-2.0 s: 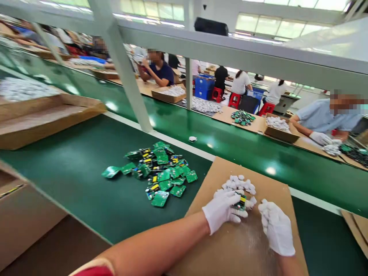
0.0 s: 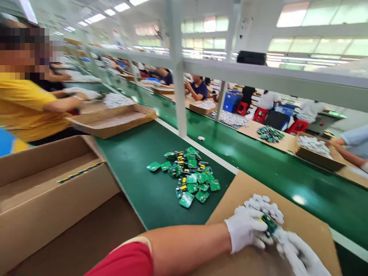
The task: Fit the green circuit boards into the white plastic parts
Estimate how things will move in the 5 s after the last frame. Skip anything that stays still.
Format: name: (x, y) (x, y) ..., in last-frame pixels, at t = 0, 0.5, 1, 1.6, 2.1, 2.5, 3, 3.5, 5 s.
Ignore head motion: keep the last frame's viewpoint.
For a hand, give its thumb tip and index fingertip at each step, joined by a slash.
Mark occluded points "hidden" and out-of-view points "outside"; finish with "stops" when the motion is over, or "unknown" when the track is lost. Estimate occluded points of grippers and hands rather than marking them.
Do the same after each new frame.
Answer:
green circuit board: (269, 225) (267, 224) (266, 224) (265, 225) (267, 223) (265, 223) (273, 235) (271, 232) (272, 239)
white plastic part: (278, 232) (277, 239) (273, 233) (271, 232) (270, 232) hidden hidden hidden hidden
left hand: (270, 232)/(271, 224) (271, 225)/(271, 223) (276, 233)/(273, 225) (276, 234)/(275, 226) (275, 230)/(278, 230) (281, 235)/(277, 237) (277, 230)/(279, 240) (282, 240)/(283, 241) (275, 235)/(281, 236)
right hand: (280, 240)/(285, 230) (284, 244)/(280, 235) (278, 243)/(271, 233) (278, 243)/(270, 232) (273, 239)/(272, 233) (265, 242)/(266, 229) (266, 235)/(269, 218) (274, 236)/(268, 221) (277, 238)/(270, 221)

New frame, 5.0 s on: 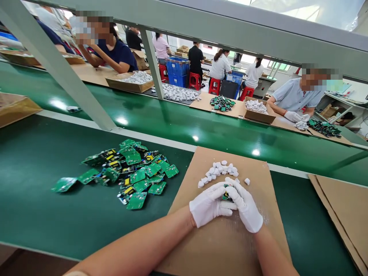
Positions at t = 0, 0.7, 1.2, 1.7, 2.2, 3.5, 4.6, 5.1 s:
green circuit board: (227, 193) (228, 194) (231, 191) (230, 186) (229, 187) (229, 187) (208, 141) (193, 142)
white plastic part: hidden hidden hidden (229, 193) (228, 193) hidden hidden (193, 139)
left hand: (227, 190)/(233, 187) (228, 195)/(230, 192) (233, 194)/(236, 189) (231, 189)/(236, 189) (227, 184)/(235, 186) (232, 191)/(234, 191) (209, 139)/(205, 133) (180, 172)/(185, 162)
right hand: (230, 190)/(226, 179) (229, 196)/(227, 183) (229, 189)/(223, 183) (236, 184)/(223, 182) (233, 186)/(223, 183) (229, 189)/(222, 182) (258, 177)/(257, 171) (255, 174)/(254, 171)

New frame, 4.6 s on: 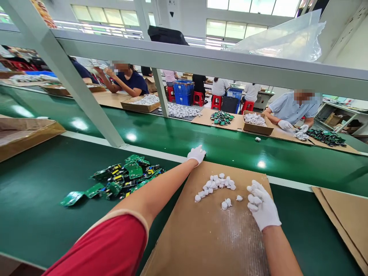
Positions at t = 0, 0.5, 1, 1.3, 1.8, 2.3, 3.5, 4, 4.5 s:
green circuit board: (203, 154) (116, 142) stops
green circuit board: hidden hidden (193, 179) (218, 198) (215, 200) (215, 198) (217, 198) (218, 201) (217, 201)
white plastic part: hidden hidden hidden (238, 198) (228, 203) (234, 202) (225, 201) (224, 202) (223, 202)
left hand: (208, 152)/(204, 146) (178, 186)/(184, 175) (195, 178)/(200, 175) (215, 183)/(228, 189) (218, 196)/(221, 193) (219, 202)/(221, 194) (223, 204)/(225, 192) (224, 208)/(226, 195) (226, 207)/(225, 201)
right hand: (254, 189)/(254, 184) (251, 186)/(251, 183) (248, 190)/(247, 185) (246, 191)/(244, 186) (233, 198)/(230, 197) (234, 198)/(233, 195) (230, 207)/(228, 201) (228, 207)/(222, 201) (228, 209)/(221, 202)

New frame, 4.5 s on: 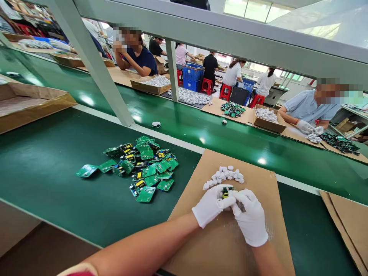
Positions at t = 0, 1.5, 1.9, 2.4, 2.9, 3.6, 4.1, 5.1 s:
green circuit board: (227, 192) (232, 194) (234, 198) (231, 200) (231, 197) (232, 192) (229, 195) (233, 193)
white plastic part: (232, 194) hidden (239, 199) hidden hidden hidden (227, 201) hidden
left hand: (238, 199)/(236, 194) (240, 198)/(244, 199) (237, 198)/(242, 201) (235, 197)/(239, 197) (236, 197)/(241, 200) (235, 195)/(238, 199) (240, 203)/(237, 204) (240, 200)/(241, 206)
right hand: (237, 201)/(231, 194) (233, 195)/(229, 190) (241, 193)/(230, 190) (235, 195)/(229, 189) (233, 197)/(230, 189) (232, 203)/(230, 194) (232, 199)/(230, 184) (232, 197)/(230, 189)

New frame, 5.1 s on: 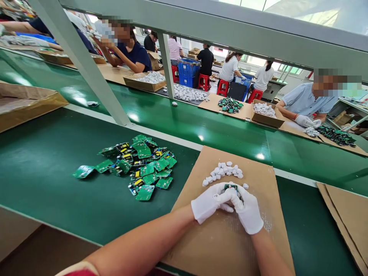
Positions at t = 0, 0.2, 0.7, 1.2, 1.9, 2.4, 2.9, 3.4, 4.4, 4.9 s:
green circuit board: (231, 189) (231, 188) (232, 187) (229, 188) (233, 191) (232, 189) (232, 191) (231, 188) (245, 175) (223, 144)
white plastic part: hidden hidden hidden hidden hidden hidden hidden hidden (242, 176) (222, 143)
left hand: (238, 195)/(240, 200) (237, 191)/(237, 194) (237, 189)/(237, 196) (235, 190)/(236, 197) (237, 195)/(243, 193) (234, 190)/(239, 193) (237, 191)/(239, 193) (235, 190)/(233, 195) (228, 169)/(226, 161) (222, 145)/(218, 140)
right hand: (230, 193)/(229, 185) (234, 192)/(226, 183) (228, 194)/(227, 189) (229, 192)/(224, 186) (230, 194)/(227, 189) (232, 192)/(226, 185) (235, 188)/(225, 189) (226, 196)/(224, 190) (241, 187)/(236, 184) (236, 192)/(235, 193)

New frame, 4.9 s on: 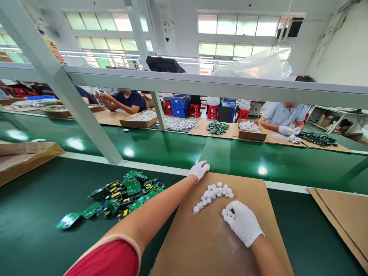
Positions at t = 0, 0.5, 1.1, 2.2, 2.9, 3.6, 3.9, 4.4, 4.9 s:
green circuit board: (206, 166) (144, 165) stops
green circuit board: hidden hidden (156, 194) (188, 188) (208, 210) (211, 209) (213, 210) (211, 210) (208, 212)
white plastic part: (206, 166) (145, 164) stops
white plastic part: hidden hidden hidden hidden hidden (228, 208) (222, 213) (221, 214) (218, 214)
left hand: (211, 166)/(207, 162) (200, 181)/(203, 174) (164, 200)/(166, 188) (192, 184)/(198, 184) (214, 207)/(216, 210) (216, 212)/(220, 206) (219, 217)/(223, 207) (216, 213)/(222, 209) (221, 219)/(220, 222)
right hand: (228, 213)/(227, 215) (224, 222)/(221, 219) (239, 203)/(240, 197) (239, 211)/(237, 196) (242, 205)/(244, 193) (228, 212)/(232, 205) (223, 215)/(226, 215) (222, 220)/(220, 211) (223, 221)/(217, 213)

